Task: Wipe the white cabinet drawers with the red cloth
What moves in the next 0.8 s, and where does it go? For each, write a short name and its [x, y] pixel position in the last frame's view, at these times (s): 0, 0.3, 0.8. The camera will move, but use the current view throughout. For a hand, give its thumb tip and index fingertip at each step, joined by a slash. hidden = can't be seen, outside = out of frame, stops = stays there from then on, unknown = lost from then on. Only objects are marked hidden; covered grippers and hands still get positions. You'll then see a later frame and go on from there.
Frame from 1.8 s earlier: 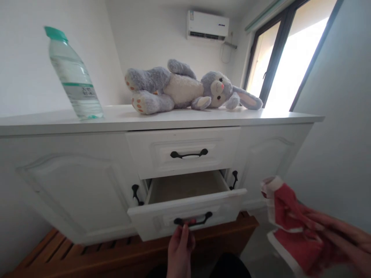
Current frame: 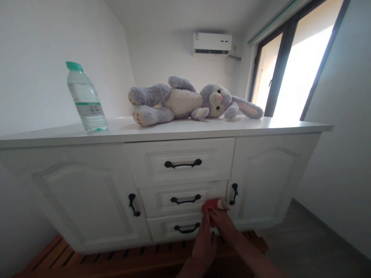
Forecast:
red cloth with white trim: [213, 205] [161, 211] [178, 193]
left hand: [209, 236]/[206, 213] [157, 234]/[152, 219] [178, 213]/[178, 195]
right hand: [212, 218]/[204, 211] [157, 223]/[154, 223] [177, 201]/[170, 200]

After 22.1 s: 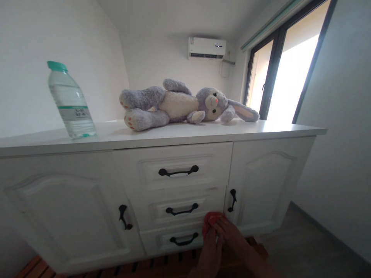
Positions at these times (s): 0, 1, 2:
red cloth with white trim: [212, 220] [157, 209] [152, 216]
right hand: [218, 226]/[206, 219] [163, 216]/[158, 209] [158, 226]/[149, 214]

